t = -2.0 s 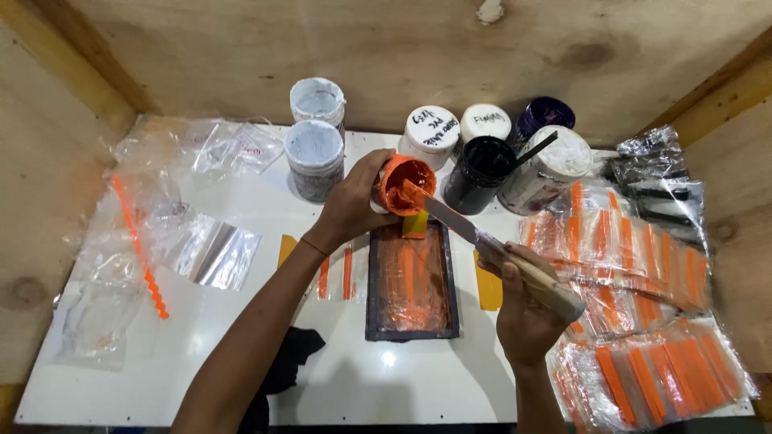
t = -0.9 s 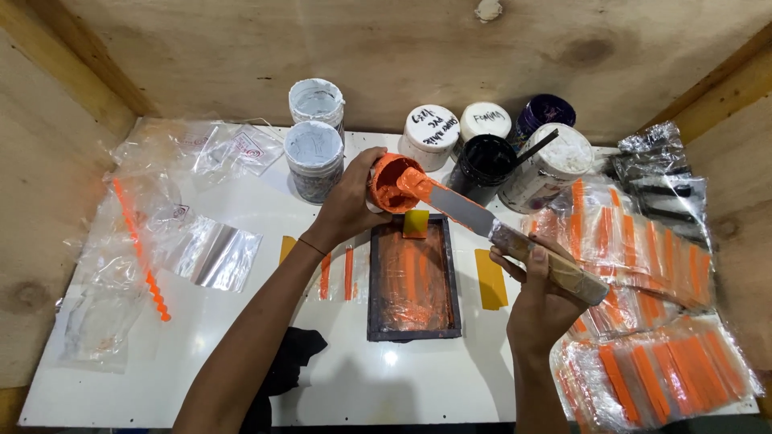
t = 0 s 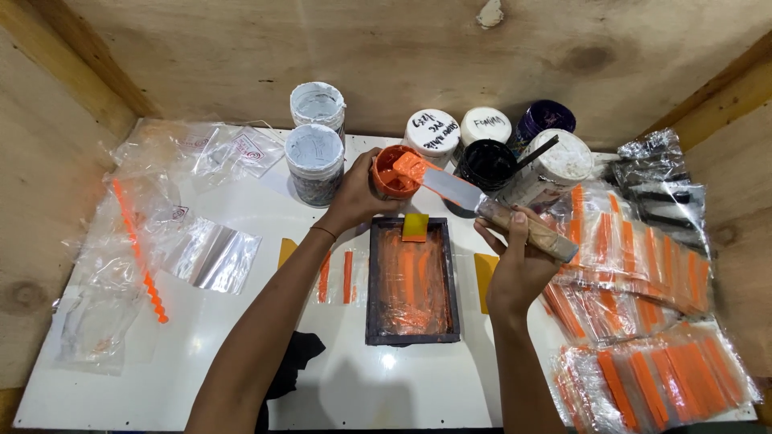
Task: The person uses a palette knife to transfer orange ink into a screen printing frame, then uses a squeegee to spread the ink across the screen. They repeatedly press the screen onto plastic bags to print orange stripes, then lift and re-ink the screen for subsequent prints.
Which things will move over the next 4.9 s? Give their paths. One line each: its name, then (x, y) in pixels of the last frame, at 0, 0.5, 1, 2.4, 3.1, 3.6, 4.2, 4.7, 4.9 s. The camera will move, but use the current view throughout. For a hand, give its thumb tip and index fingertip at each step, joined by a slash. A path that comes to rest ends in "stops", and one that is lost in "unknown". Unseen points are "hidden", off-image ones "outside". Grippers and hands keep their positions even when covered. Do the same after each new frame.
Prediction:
wooden-handled palette knife: (484, 205) (481, 202) (483, 208) (488, 204) (496, 186) (492, 189) (486, 194) (479, 196) (476, 196)
small yellow squeegee: (415, 227) (415, 227) (415, 227) (393, 210) (382, 170) stops
left hand: (405, 205)/(388, 149) (409, 201)/(362, 145) (402, 222)/(410, 214) (385, 209)/(380, 196) (379, 170)/(368, 165) stops
right hand: (520, 215)/(515, 210) (518, 214)/(514, 212) (518, 220)/(516, 218) (523, 221)/(518, 220) (540, 198)/(534, 193) (534, 201)/(528, 195) (528, 205)/(522, 199) (513, 207)/(510, 197) (507, 209)/(504, 199)

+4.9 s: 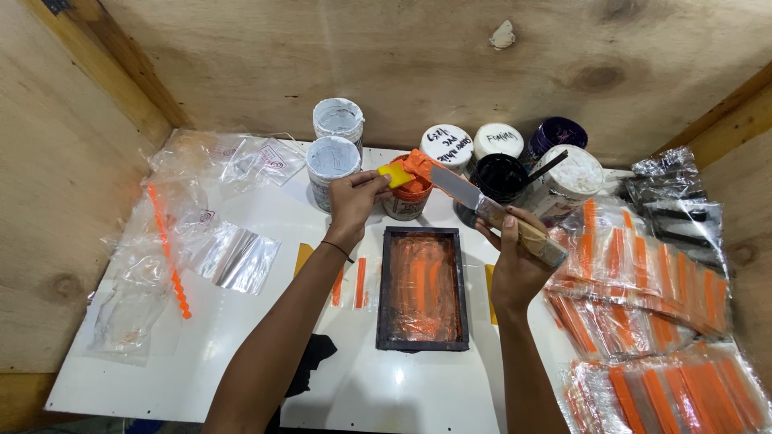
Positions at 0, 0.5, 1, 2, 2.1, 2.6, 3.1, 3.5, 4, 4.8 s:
right hand: (511, 218)/(509, 209) (507, 223)/(505, 212) (502, 228)/(500, 218) (505, 231)/(504, 221) (504, 232)/(501, 223) (488, 233)/(489, 223) (517, 231)/(515, 220) (525, 230)/(524, 219) (530, 226)/(528, 219) (528, 223)/(527, 224)

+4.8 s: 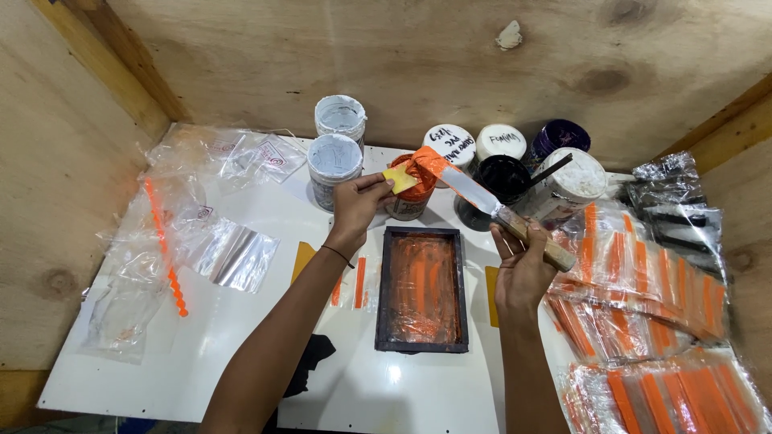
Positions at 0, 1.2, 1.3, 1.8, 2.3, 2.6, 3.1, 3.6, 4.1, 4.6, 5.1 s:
wooden-handled palette knife: (496, 209) (499, 202) (501, 201) (500, 202) (487, 209) (477, 203) (460, 166) stops
small yellow squeegee: (401, 178) (393, 174) (394, 174) (395, 174) (397, 169) (396, 169) (400, 171) (418, 211) (430, 244) stops
left hand: (393, 180)/(387, 175) (385, 177)/(380, 171) (385, 178)/(380, 171) (387, 178)/(382, 171) (386, 172)/(382, 159) (385, 175)/(384, 160) (385, 176)/(384, 160) (404, 211)/(407, 195) (427, 241)/(438, 232) (415, 281)/(408, 249) (423, 347)/(390, 290)
right hand: (532, 226)/(530, 227) (534, 230)/(531, 220) (536, 229)/(532, 219) (533, 228)/(525, 221) (521, 226)/(518, 218) (506, 214)/(504, 208) (469, 153)/(467, 154) (477, 198)/(474, 192) (435, 251)/(430, 232) (440, 237)/(434, 229) (437, 240)/(436, 231)

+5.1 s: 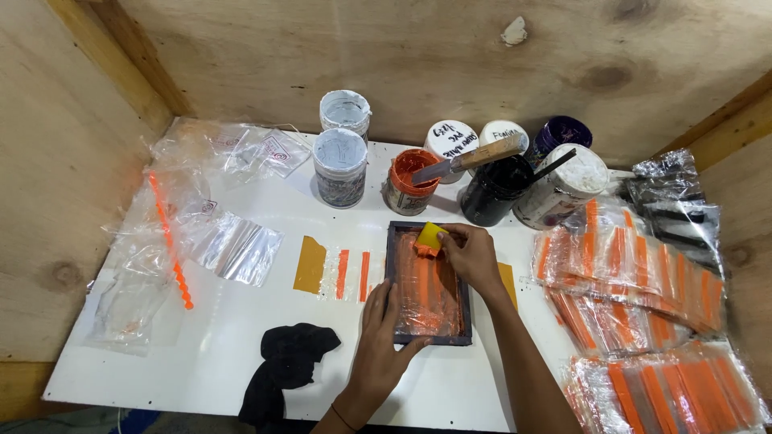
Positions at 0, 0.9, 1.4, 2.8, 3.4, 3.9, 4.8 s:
small yellow squeegee: (431, 239) (428, 242) (426, 248) (422, 287) (421, 309) (432, 297) (427, 236)
right hand: (440, 234)/(439, 226) (442, 244)/(435, 233) (438, 252)/(426, 242) (430, 302)/(425, 283) (434, 325)/(427, 304) (444, 299)/(440, 283) (443, 235)/(441, 219)

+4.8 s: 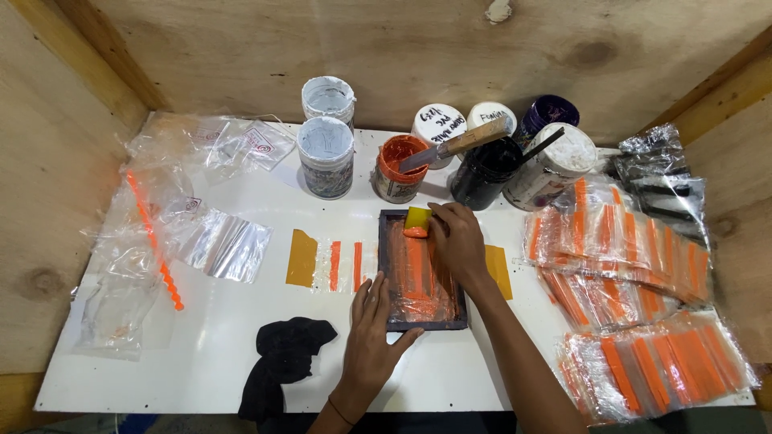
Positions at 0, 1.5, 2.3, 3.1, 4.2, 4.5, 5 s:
small yellow squeegee: (417, 222) (438, 220) stops
black screen printing frame: (420, 270) (417, 271) (422, 268) (422, 267) (437, 263) (422, 291) (383, 377)
left hand: (421, 328)/(385, 277) (318, 273)/(321, 252) (318, 274)/(320, 252) (317, 275)/(320, 252) (318, 272)/(319, 251) stops
right hand: (433, 220)/(431, 204) (451, 262)/(459, 256) (454, 262)/(459, 256) (454, 262)/(458, 257) (474, 258)/(477, 254) (459, 287)/(465, 274) (425, 369)/(435, 352)

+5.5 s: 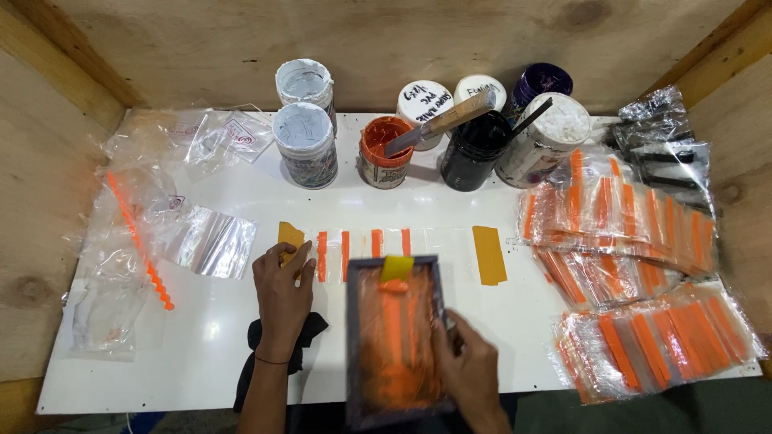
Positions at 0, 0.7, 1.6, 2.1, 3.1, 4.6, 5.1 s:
small yellow squeegee: (396, 272) (396, 272) (396, 272) (396, 272) (445, 210) (428, 216) (433, 230)
black screen printing frame: (396, 340) (448, 254) stops
left hand: (310, 263)/(308, 243) (309, 263)/(306, 244) (309, 262)/(305, 242) (309, 261)/(304, 242) (431, 303)/(429, 291) (488, 349)/(496, 319) (491, 348)/(492, 318)
right hand: (436, 328)/(443, 313) (477, 243)/(483, 238) (481, 243)/(483, 239) (478, 243)/(484, 239) (460, 209)/(454, 193) (453, 232)/(440, 225) (453, 250)/(439, 233)

